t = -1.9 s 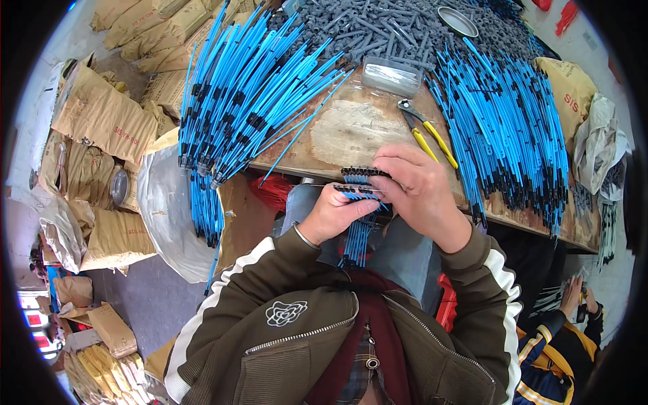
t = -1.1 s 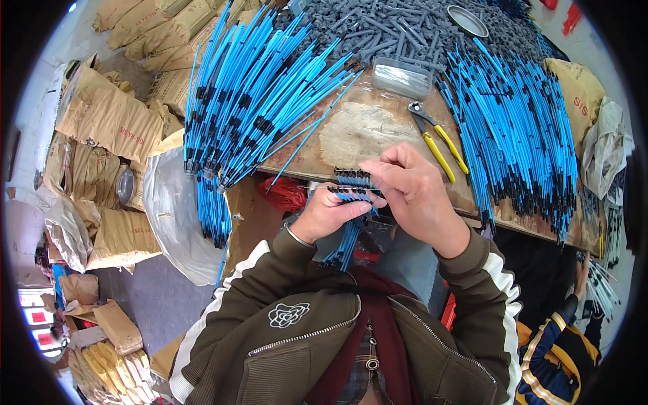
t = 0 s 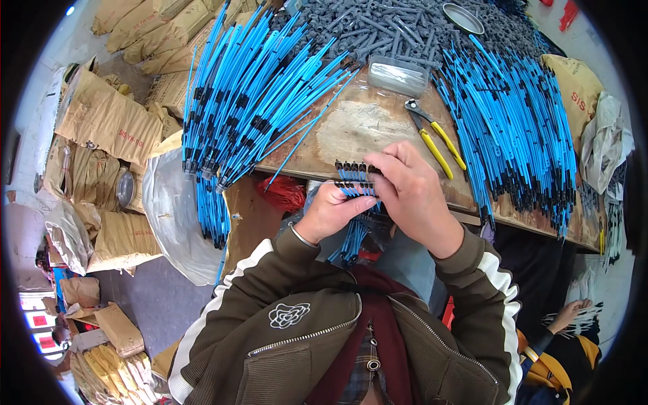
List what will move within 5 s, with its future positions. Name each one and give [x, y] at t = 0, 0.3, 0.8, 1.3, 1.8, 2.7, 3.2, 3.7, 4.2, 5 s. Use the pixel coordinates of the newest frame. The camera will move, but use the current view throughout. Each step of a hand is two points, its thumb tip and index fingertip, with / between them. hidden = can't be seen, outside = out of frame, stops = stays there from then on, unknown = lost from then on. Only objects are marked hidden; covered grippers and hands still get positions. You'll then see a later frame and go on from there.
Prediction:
bundle of blue umbrella ribs: [356, 195] [361, 199] [366, 197] [375, 194] [380, 193] [348, 185] [357, 170] [305, 166] [357, 136] [370, 225]
left hand: [371, 201]/[377, 192] [376, 204]/[381, 195] [379, 202]/[387, 192] [385, 203]/[394, 198] [384, 197]/[387, 192] [327, 155]/[312, 157] [331, 142]/[319, 136] [315, 134]/[322, 127] [358, 107]/[364, 99] [365, 250]/[379, 241]
right hand: [377, 178]/[370, 160] [379, 179]/[379, 165] [406, 176]/[406, 155] [417, 174]/[421, 158] [406, 185]/[407, 178] [399, 157]/[400, 151] [425, 172]/[428, 153] [432, 184]/[428, 174] [470, 145]/[472, 130] [403, 75]/[406, 75]

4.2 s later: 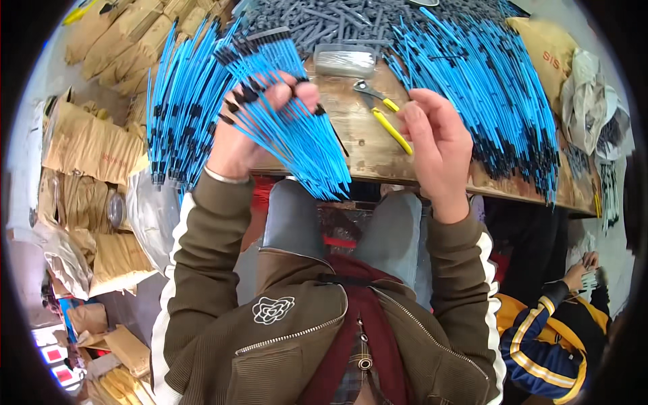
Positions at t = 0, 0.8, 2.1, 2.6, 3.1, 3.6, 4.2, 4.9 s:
bundle of blue umbrella ribs: [289, 122] [325, 208] [334, 213] [336, 216] [331, 215] [324, 211] [320, 209] [317, 207]
left hand: [283, 93]/[294, 85] [323, 234]/[334, 223] [327, 238]/[344, 219] [327, 240]/[340, 224] [324, 236]/[339, 222] [325, 238]/[329, 232] [323, 234]/[328, 227] [323, 232]/[332, 224]
right hand: [409, 110]/[411, 95] [355, 59]/[359, 58] [404, 162]/[403, 160] [396, 161]/[388, 152] [391, 157]/[381, 147] [380, 148]/[370, 141] [362, 141]/[357, 136] [373, 142]/[366, 136]

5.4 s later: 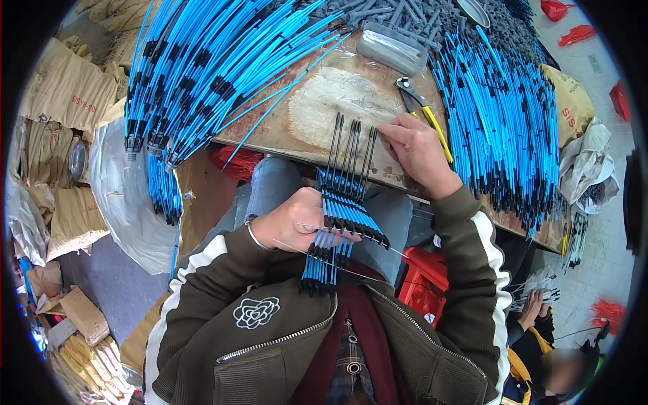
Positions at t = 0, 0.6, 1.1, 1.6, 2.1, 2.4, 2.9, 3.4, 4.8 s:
left hand: [346, 243]/[349, 233] [343, 240]/[352, 232] [348, 245]/[353, 234] [349, 241]/[356, 233] [348, 241]/[358, 233] [349, 240]/[359, 231] [348, 236]/[359, 230] [343, 220]/[359, 222] [345, 229]/[356, 227]
right hand: [389, 135]/[384, 129] [380, 131]/[366, 114] [386, 138]/[360, 130] [403, 147]/[387, 141] [397, 148]/[384, 143] [385, 146]/[368, 134] [388, 150]/[376, 140] [385, 146]/[373, 137] [382, 145]/[371, 137]

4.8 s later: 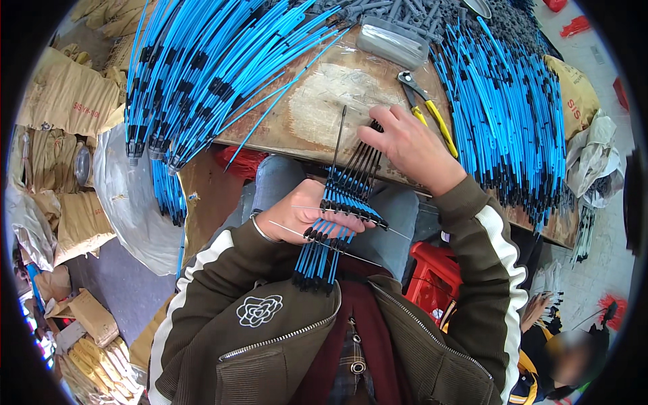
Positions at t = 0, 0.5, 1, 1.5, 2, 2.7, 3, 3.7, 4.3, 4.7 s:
bundle of blue umbrella ribs: [342, 198] [342, 195] [341, 190] [335, 273] [332, 258] [365, 221] [363, 221] [351, 216] [346, 211] [349, 205]
left hand: [349, 227]/[360, 225] [341, 225]/[361, 220] [339, 218]/[357, 218] [322, 304]/[338, 298] [342, 277]/[354, 268] [375, 235]/[382, 227] [342, 238]/[345, 215] [340, 216]/[338, 202] [402, 18]/[400, 8] [411, 17]/[407, 11]
right hand: [386, 141]/[374, 133] [382, 138]/[368, 131] [377, 133]/[358, 122] [373, 194]/[353, 181] [339, 236]/[326, 226] [351, 224]/[376, 197] [344, 224]/[374, 199] [334, 220]/[353, 208] [336, 213]/[351, 202] [341, 207]/[355, 194]

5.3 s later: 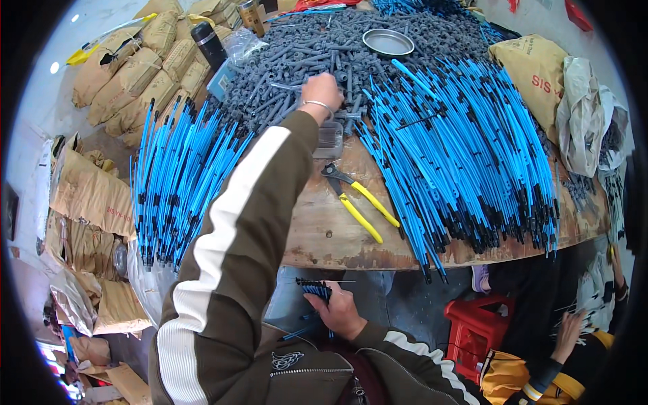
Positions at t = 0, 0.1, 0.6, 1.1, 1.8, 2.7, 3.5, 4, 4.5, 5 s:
bundle of blue umbrella ribs: [315, 293] [317, 291] [314, 294] [308, 293] [310, 293] [311, 288] [311, 289] [289, 286] [289, 282] [304, 286]
grey plastic umbrella runner: hidden hidden [293, 191] [259, 274] [265, 270] [278, 271] [281, 274] [270, 272] [271, 270] [281, 269]
left hand: [337, 95]/[330, 92] [327, 89]/[319, 84] [294, 198]/[284, 193] [248, 270]/[256, 260] [259, 274]/[266, 249] [276, 291]/[275, 256] [286, 290]/[279, 263] [270, 288]/[269, 265] [275, 286]/[267, 260] [285, 282]/[277, 262]
right hand: [308, 297]/[318, 283] [309, 295]/[319, 283] [304, 300]/[317, 286] [299, 298]/[310, 285] [299, 298]/[311, 285] [300, 293]/[314, 278] [300, 295]/[313, 281] [289, 293]/[302, 281] [288, 290]/[300, 277] [295, 291]/[307, 277]

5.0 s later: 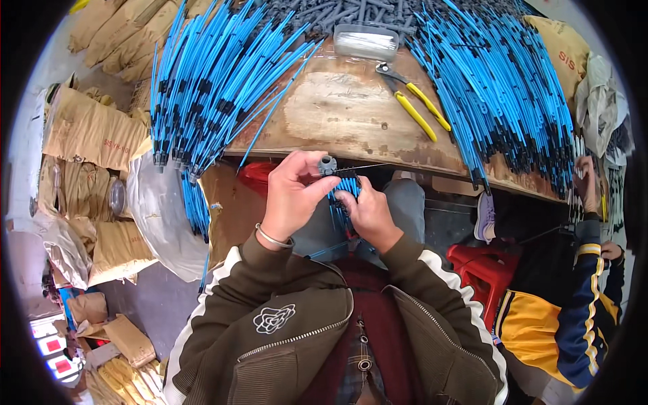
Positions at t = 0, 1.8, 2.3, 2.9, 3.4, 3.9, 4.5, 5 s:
bundle of blue umbrella ribs: [345, 189] [337, 209] [347, 192] [333, 200] [326, 200] stops
grey plastic umbrella runner: [327, 165] [320, 188] [331, 155] [316, 171] [305, 168] [306, 172] [302, 172] [300, 179]
left hand: [329, 181]/[324, 156] [320, 207]/[325, 180] [333, 168]/[321, 154] [321, 184]/[309, 162] [311, 184]/[301, 161] [314, 188]/[301, 165] [310, 190]/[306, 165] [313, 188]/[309, 166]
right hand: [336, 195]/[348, 180] [333, 202]/[329, 205] [341, 174]/[340, 173] [331, 198]/[339, 186] [321, 197]/[332, 191] [325, 196]/[334, 189] [318, 196]/[328, 194] [321, 205]/[327, 187]

